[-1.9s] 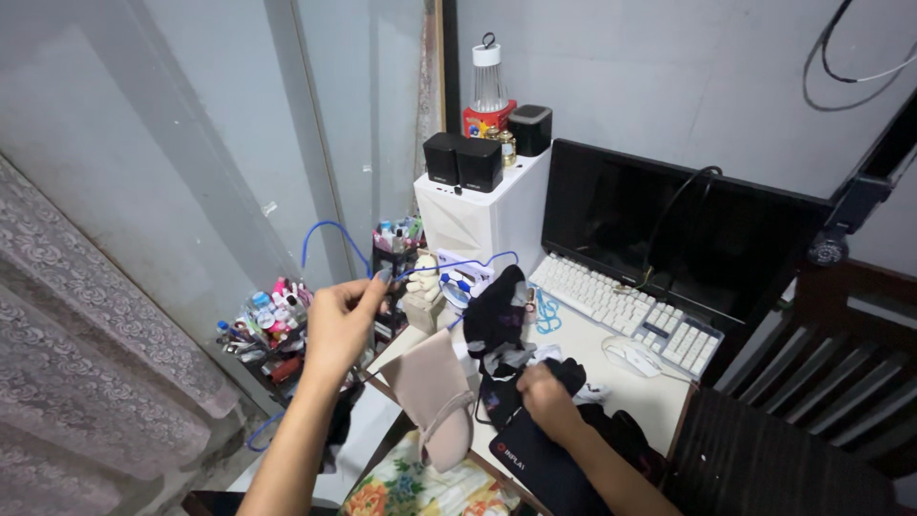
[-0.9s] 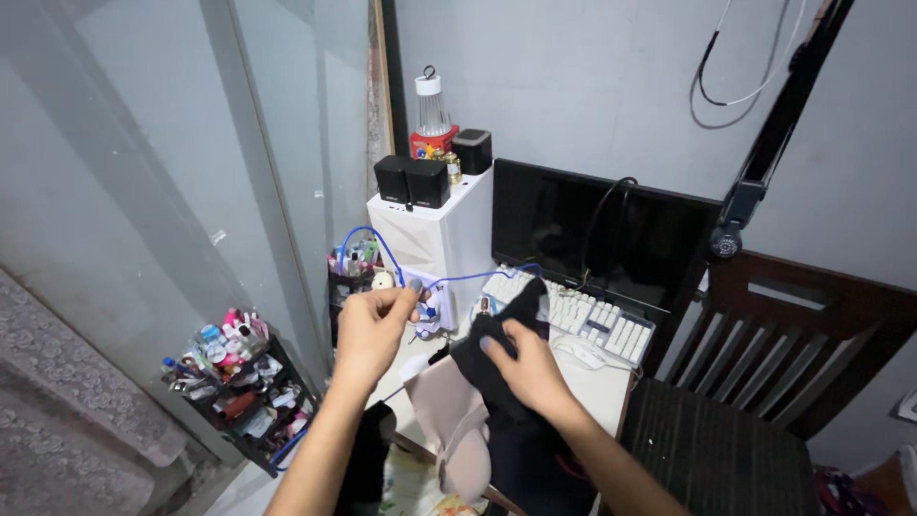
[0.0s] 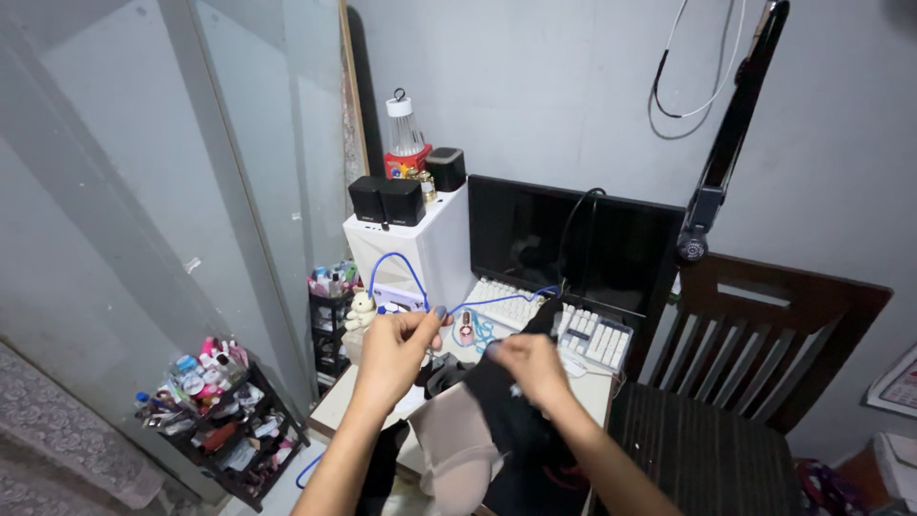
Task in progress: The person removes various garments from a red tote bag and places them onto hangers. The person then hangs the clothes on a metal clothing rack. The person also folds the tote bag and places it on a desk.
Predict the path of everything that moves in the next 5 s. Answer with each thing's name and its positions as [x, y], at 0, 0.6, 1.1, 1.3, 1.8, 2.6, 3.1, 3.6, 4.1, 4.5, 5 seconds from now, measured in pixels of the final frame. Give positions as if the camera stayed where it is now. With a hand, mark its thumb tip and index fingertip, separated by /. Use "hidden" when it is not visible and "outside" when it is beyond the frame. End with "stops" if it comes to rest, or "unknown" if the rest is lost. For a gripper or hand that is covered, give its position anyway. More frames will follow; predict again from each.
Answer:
blue wire hanger with beige and black garments: [437, 358] [387, 354] [330, 378] [328, 386] [308, 385] [380, 358] [488, 316] [515, 326] [513, 332] [499, 328] [504, 318]
black sock with small white logo: [502, 394] [449, 376] [398, 383] [388, 391] [368, 389] [442, 354] [543, 347] [563, 355] [570, 363] [553, 356] [566, 363]
black sock with gray and purple patches: [447, 428] [447, 428] [447, 428] [447, 428] [438, 412] [479, 405] [479, 482] [492, 478] [461, 504] [416, 470] [432, 444]
left hand: [438, 315]/[447, 333] [373, 313]/[378, 335] [314, 333]/[320, 367] [307, 350]/[315, 379] [289, 351]/[300, 384] [370, 315]/[380, 334] [481, 274]/[491, 293] [507, 284]/[506, 309] [515, 288]/[515, 314] [498, 288]/[500, 313] [504, 286]/[504, 315]
right hand: [494, 342]/[500, 343] [544, 363]/[535, 363] [542, 471]/[538, 439] [491, 443]/[479, 423] [460, 397]/[461, 386] [498, 367]/[482, 364] [442, 424]/[444, 407] [464, 426]/[482, 419] [421, 438]/[425, 400] [555, 490]/[574, 471] [466, 378]/[467, 347]

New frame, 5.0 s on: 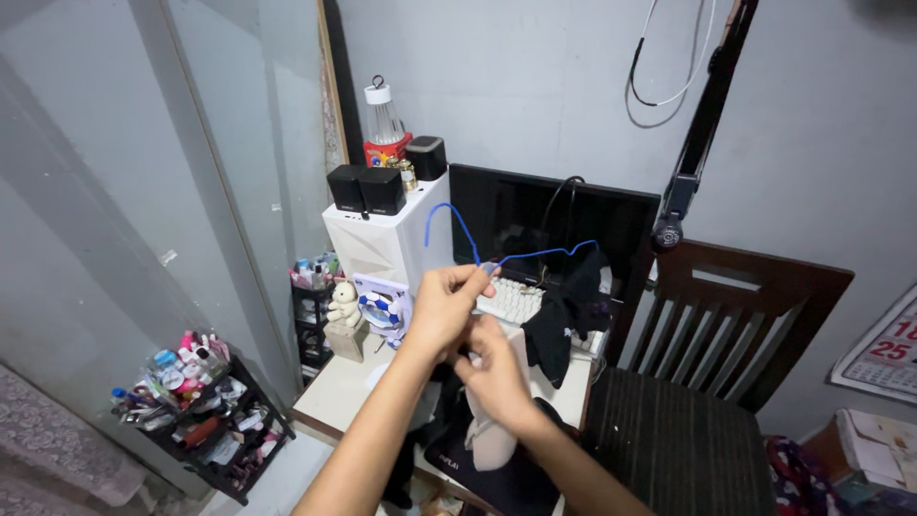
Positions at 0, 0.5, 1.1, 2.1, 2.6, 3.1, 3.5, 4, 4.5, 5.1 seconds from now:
blue wire hanger with beige and black garments: [487, 301] [498, 318] [509, 317] outside hidden hidden hidden hidden hidden hidden
black sock with small white logo: [547, 343] [558, 361] [561, 371] outside hidden hidden hidden hidden hidden hidden
black sock with gray and purple patches: [417, 423] [414, 434] [430, 405] outside hidden hidden hidden hidden hidden hidden
left hand: [487, 269]/[486, 298] [491, 284]/[492, 308] [519, 262]/[523, 280] outside unknown
right hand: [450, 361]/[450, 331] [431, 372]/[428, 349] [554, 357]/[555, 331] unknown

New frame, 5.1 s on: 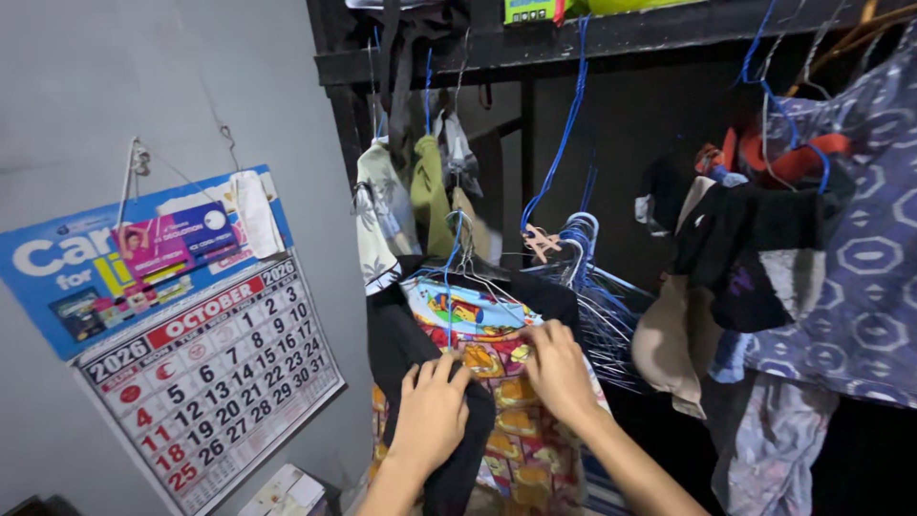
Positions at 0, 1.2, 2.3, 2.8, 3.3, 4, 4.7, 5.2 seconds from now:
black shorts on a wire hanger: [423, 394] hidden hidden [417, 347] [420, 339] hidden hidden hidden
colorful cartoon-print shorts on a hanger: [509, 401] [481, 395] [459, 351] [457, 344] [465, 337] [454, 463] [454, 463] hidden
black garment on a black plastic hanger: [547, 301] [547, 301] [512, 346] [515, 323] [566, 340] [555, 379] outside outside
left hand: [460, 407]/[468, 371] [478, 383]/[468, 363] [479, 388]/[479, 355] [479, 390]/[477, 358] [486, 386]/[484, 354] [415, 409]/[378, 343] outside unknown
right hand: [528, 357]/[525, 338] [509, 370]/[504, 344] [530, 305]/[537, 300] [535, 264]/[549, 272] [572, 279]/[584, 274] [695, 318]/[704, 317] [271, 463]/[275, 453] outside

